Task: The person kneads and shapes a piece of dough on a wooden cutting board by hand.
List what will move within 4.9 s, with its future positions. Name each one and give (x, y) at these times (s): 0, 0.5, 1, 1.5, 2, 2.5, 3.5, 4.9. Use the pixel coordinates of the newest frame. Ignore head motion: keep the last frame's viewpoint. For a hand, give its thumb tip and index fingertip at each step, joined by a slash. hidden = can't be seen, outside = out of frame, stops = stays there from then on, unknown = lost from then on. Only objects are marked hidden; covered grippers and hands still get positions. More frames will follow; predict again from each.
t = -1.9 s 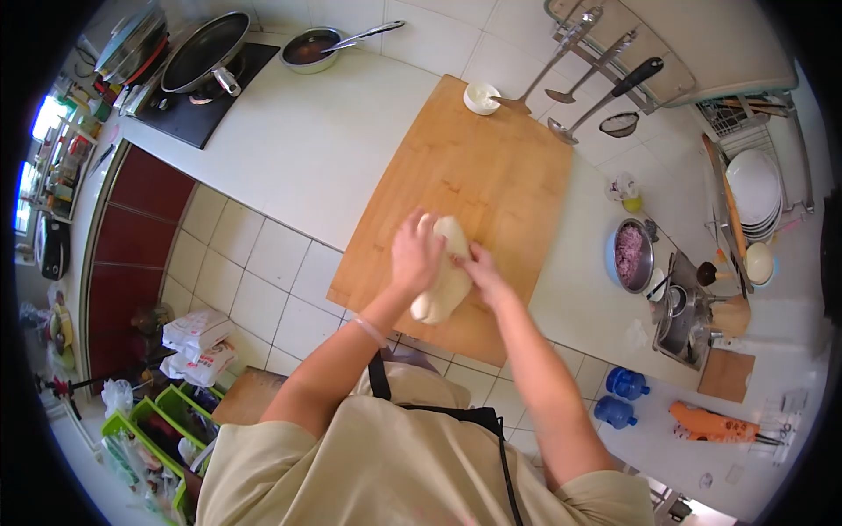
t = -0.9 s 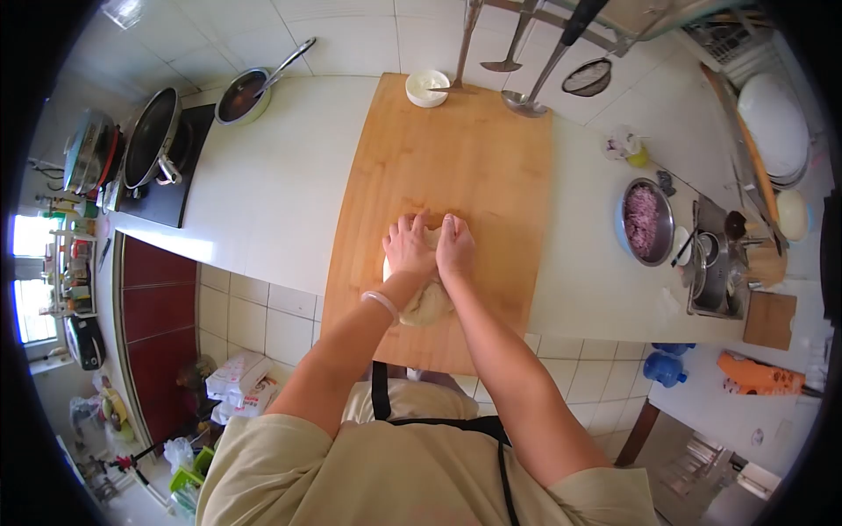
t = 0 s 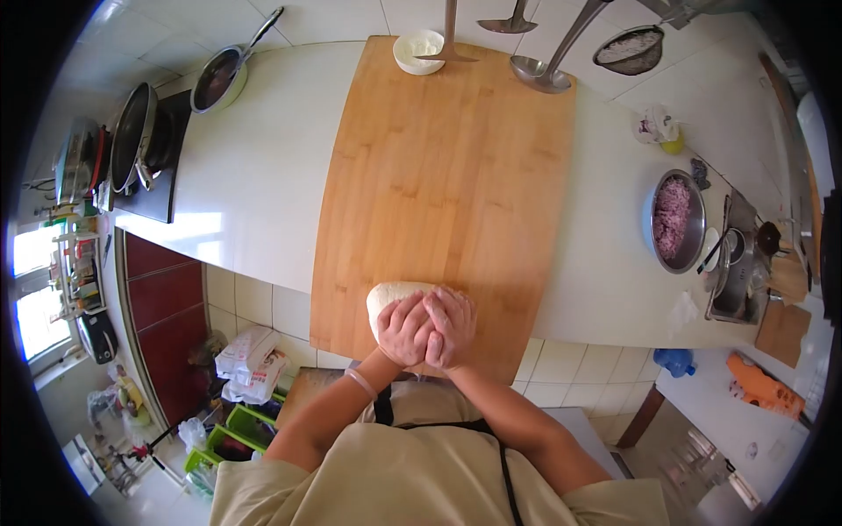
white lump of dough: (416, 313) (424, 274) (408, 340) (417, 292) (418, 264) (415, 254) (409, 233) (387, 221)
left hand: (436, 331)/(436, 308) (452, 240)/(450, 227) (417, 349)/(412, 321) (429, 322)/(423, 293) (453, 231)/(448, 216) (403, 325)/(398, 301) (409, 204)/(405, 181) (363, 155)/(365, 159)
right hand: (432, 331)/(428, 299) (465, 223)/(461, 212) (411, 348)/(413, 321) (429, 324)/(421, 290) (455, 226)/(452, 206) (409, 336)/(414, 311) (423, 203)/(429, 176) (400, 165)/(405, 161)

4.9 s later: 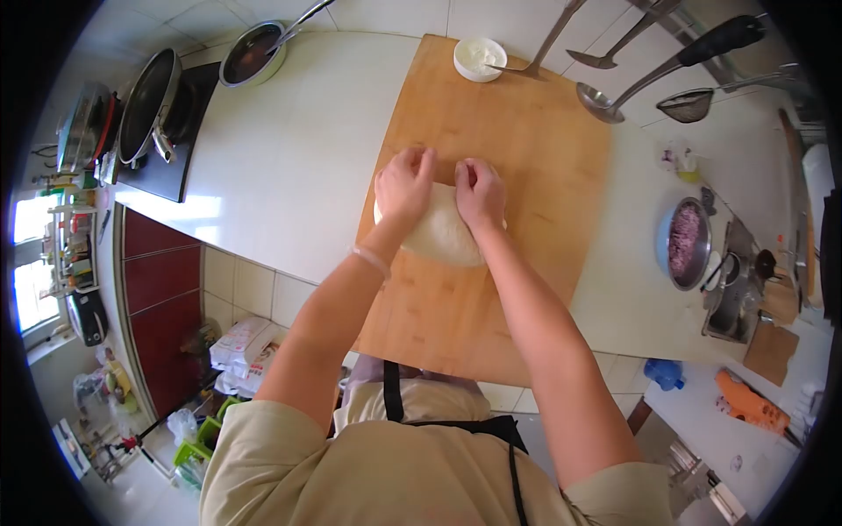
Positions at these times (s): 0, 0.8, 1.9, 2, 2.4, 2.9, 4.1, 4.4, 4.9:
white lump of dough: (441, 222) (463, 308) (466, 295) (464, 322) (454, 333) (464, 265) (470, 265) (461, 303) (472, 315)
left hand: (429, 154)/(424, 157) (464, 291)/(452, 259) (483, 228)/(452, 200) (489, 261)/(460, 227) (450, 361)/(442, 338) (467, 242)/(457, 219) (476, 237)/(467, 213) (456, 260)/(453, 240) (463, 328)/(463, 302)
right hand: (458, 168)/(461, 165) (471, 302)/(483, 266) (511, 241)/(492, 244) (507, 281)/(489, 273) (457, 360)/(459, 333) (477, 236)/(479, 214) (492, 222)/(490, 208) (478, 285)/(482, 260) (478, 341)/(477, 317)

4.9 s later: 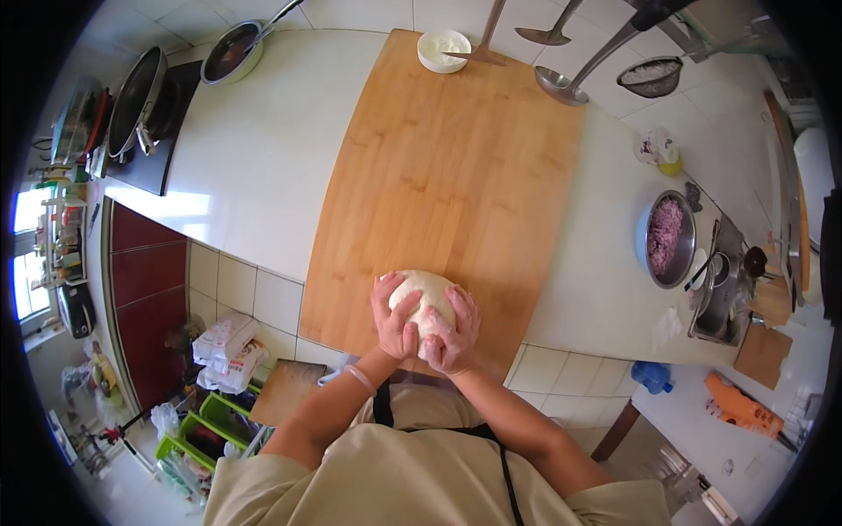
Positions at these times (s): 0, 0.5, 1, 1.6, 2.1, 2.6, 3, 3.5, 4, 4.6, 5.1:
white lump of dough: (424, 306) (442, 267) (434, 338) (474, 268) (446, 311) (467, 286) (472, 271) (459, 342) (495, 291) (460, 337) (476, 319)
left hand: (416, 320)/(416, 293) (454, 220)/(445, 203) (424, 363)/(425, 332) (504, 229)/(494, 213) (446, 313)/(447, 275) (460, 299)/(457, 262) (499, 221)/(478, 203) (466, 363)/(473, 340) (519, 285)/(524, 258) (487, 288)/(486, 264) (467, 333)/(470, 298)
right hand: (429, 333)/(428, 308) (474, 243)/(475, 224) (432, 368)/(431, 349) (519, 232)/(511, 225) (463, 310)/(468, 287) (465, 307)/(477, 279) (513, 236)/(506, 231) (475, 365)/(480, 337) (525, 274)/(523, 257) (488, 311)/(489, 294) (474, 348)/(479, 322)

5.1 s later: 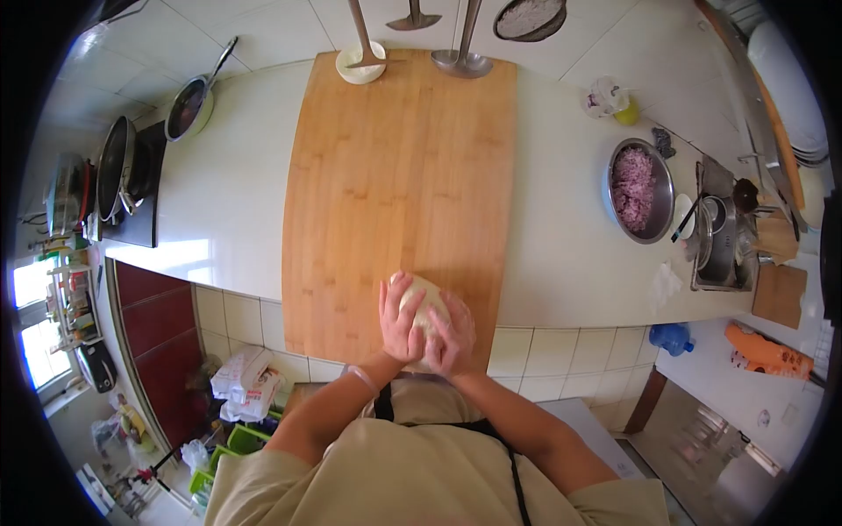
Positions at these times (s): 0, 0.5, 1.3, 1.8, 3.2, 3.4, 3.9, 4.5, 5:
white lump of dough: (425, 309) (430, 291) (407, 305) (399, 302) (383, 338) (389, 347) (406, 296) (399, 342) (412, 293)
left hand: (419, 324)/(418, 289) (457, 244)/(447, 234) (404, 324)/(399, 294) (406, 227)/(418, 208) (392, 319)/(390, 297) (396, 363)/(393, 336) (418, 256)/(414, 241) (428, 346)/(424, 330) (447, 279)/(441, 263)
right hand: (426, 337)/(427, 311) (468, 257)/(463, 245) (406, 333)/(400, 308) (441, 270)/(437, 250) (391, 325)/(392, 305) (402, 369)/(397, 342) (427, 258)/(430, 243) (417, 349)/(417, 324) (442, 279)/(440, 254)

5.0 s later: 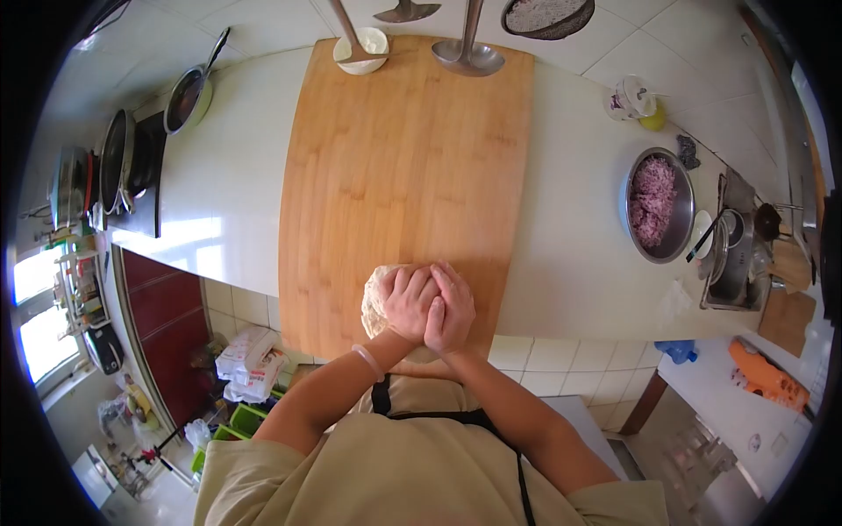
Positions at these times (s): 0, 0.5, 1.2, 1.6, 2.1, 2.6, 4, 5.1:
white lump of dough: (405, 308) (416, 308) (392, 298) (416, 274) (388, 333) (394, 286) (372, 306) (356, 337)
left hand: (443, 295)/(438, 276) (451, 252)/(442, 256) (425, 307)/(421, 279) (472, 232)/(464, 226) (392, 327)/(394, 305) (394, 301)/(398, 272) (389, 296)/(363, 257) (361, 300)/(358, 286)
right hand: (436, 297)/(436, 269) (462, 256)/(458, 241) (411, 321)/(413, 284) (461, 244)/(470, 222) (396, 338)/(401, 314) (405, 306)/(410, 274) (403, 259)/(403, 240) (356, 300)/(351, 298)

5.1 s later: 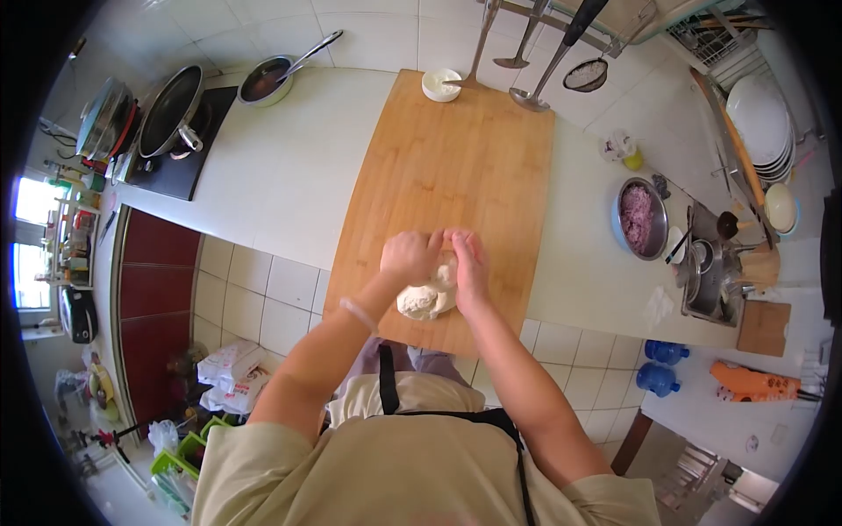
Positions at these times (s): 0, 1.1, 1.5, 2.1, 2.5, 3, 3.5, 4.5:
white lump of dough: (429, 287) (437, 230) (428, 265) (438, 223) (447, 218) (430, 273) (437, 207) (421, 246)
left hand: (439, 253)/(431, 248) (454, 194)/(446, 196) (447, 258)/(440, 250) (462, 227)/(454, 210) (470, 188)/(461, 189) (430, 283)/(428, 261) (436, 214)/(433, 196) (412, 260)/(408, 238)
right hand: (445, 243)/(437, 245) (466, 183)/(458, 193) (446, 239)/(446, 232) (460, 227)/(458, 204) (471, 183)/(473, 172) (438, 283)/(440, 265) (445, 210)/(445, 193) (417, 263)/(421, 239)

